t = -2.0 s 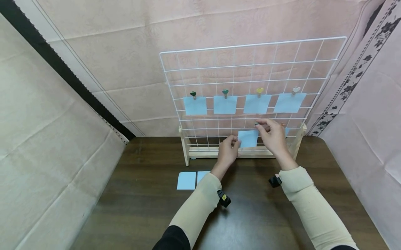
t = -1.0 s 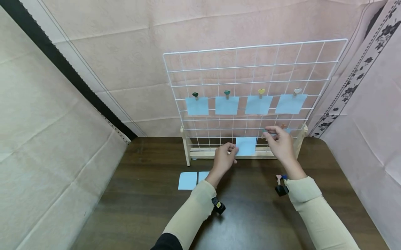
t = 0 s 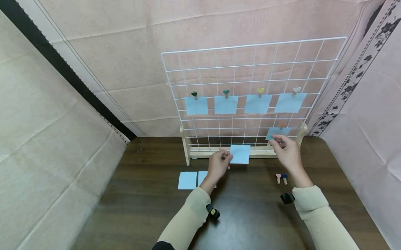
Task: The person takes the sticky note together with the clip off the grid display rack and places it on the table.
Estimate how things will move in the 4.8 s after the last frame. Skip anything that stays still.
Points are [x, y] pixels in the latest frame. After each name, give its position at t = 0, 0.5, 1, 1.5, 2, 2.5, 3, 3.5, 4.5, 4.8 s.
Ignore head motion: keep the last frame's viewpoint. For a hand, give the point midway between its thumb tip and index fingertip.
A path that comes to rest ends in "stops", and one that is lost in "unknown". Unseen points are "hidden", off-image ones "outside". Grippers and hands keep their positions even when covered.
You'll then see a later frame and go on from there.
light blue sticky note: [240, 154] [236, 157] [234, 163] [232, 168] [230, 172] [228, 176] [228, 179] stops
teal heart clip: [271, 140] [276, 145] [281, 152] [284, 159] [286, 166] [289, 171] [291, 174] [291, 177] stops
left hand: [231, 155] [228, 158] [225, 162] [223, 167] [222, 171] [220, 174] [220, 175] stops
right hand: [270, 138] [274, 143] [280, 149] [284, 156] [285, 162] [287, 168] [291, 170] [290, 174] stops

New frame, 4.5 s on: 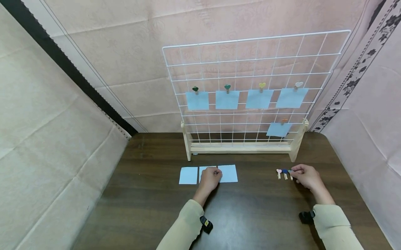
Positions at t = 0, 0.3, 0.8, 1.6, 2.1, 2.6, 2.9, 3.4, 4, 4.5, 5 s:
left hand: [220, 173] [220, 173] [225, 171] [238, 163] [247, 156] [252, 149] [258, 144] [263, 137] [267, 134] stops
right hand: [291, 172] [290, 171] [290, 169] [287, 156] [287, 142] [288, 131] [289, 124] [284, 119] stops

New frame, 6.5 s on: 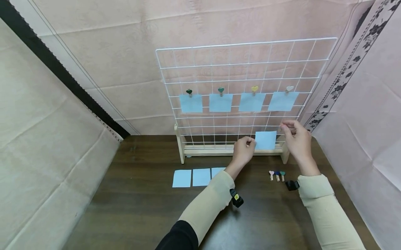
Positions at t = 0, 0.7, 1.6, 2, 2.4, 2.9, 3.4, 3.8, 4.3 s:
light blue sticky note: [266, 140] [263, 149] [251, 164] [247, 169] [246, 173] stops
orange heart clip: [281, 126] [285, 135] [286, 156] [287, 163] [287, 169] [287, 172] [288, 175] stops
left hand: [254, 142] [252, 151] [240, 164] [237, 169] [234, 174] [233, 175] [233, 170] stops
right hand: [281, 123] [285, 132] [286, 151] [286, 158] [285, 165] [286, 169] [287, 171] stops

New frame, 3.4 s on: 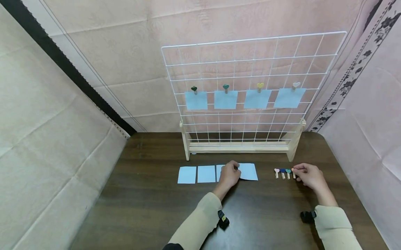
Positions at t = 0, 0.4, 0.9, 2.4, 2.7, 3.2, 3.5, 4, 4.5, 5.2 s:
left hand: [238, 168] [239, 169] [239, 170] [253, 179] [253, 177] [251, 177] [247, 175] [236, 170] [223, 164] [204, 150]
right hand: [293, 169] [293, 170] [293, 171] [292, 170] [293, 169] [293, 169] [295, 162] [271, 153] [233, 155] [209, 141]

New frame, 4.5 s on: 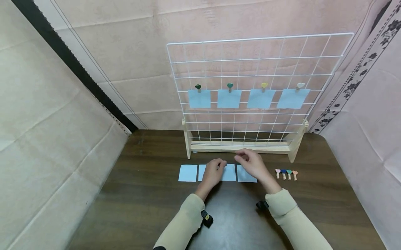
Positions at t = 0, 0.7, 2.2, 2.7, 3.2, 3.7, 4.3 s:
left hand: [225, 163] [206, 149] [188, 103] [190, 102] [190, 103] [189, 105] [188, 108]
right hand: [234, 155] [211, 139] [195, 84] [195, 87] [195, 87] [194, 84] [197, 86]

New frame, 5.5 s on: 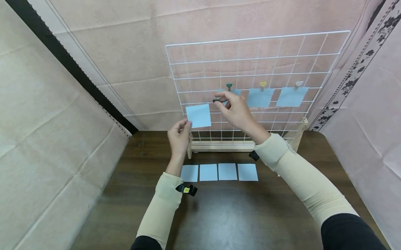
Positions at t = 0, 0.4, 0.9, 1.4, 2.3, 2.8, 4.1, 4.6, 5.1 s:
light blue sticky note: [199, 116] [199, 123] [199, 133] [198, 143] [192, 157] [189, 168] [187, 189] stops
dark green heart clip: [215, 101] [224, 106] [235, 120] [247, 128] [263, 148] [272, 163] [277, 176] stops
left hand: [188, 121] [189, 129] [189, 138] [188, 147] [182, 162] [180, 172] [177, 192] stops
right hand: [212, 99] [222, 105] [234, 118] [245, 126] [262, 145] [272, 159] [276, 172] stops

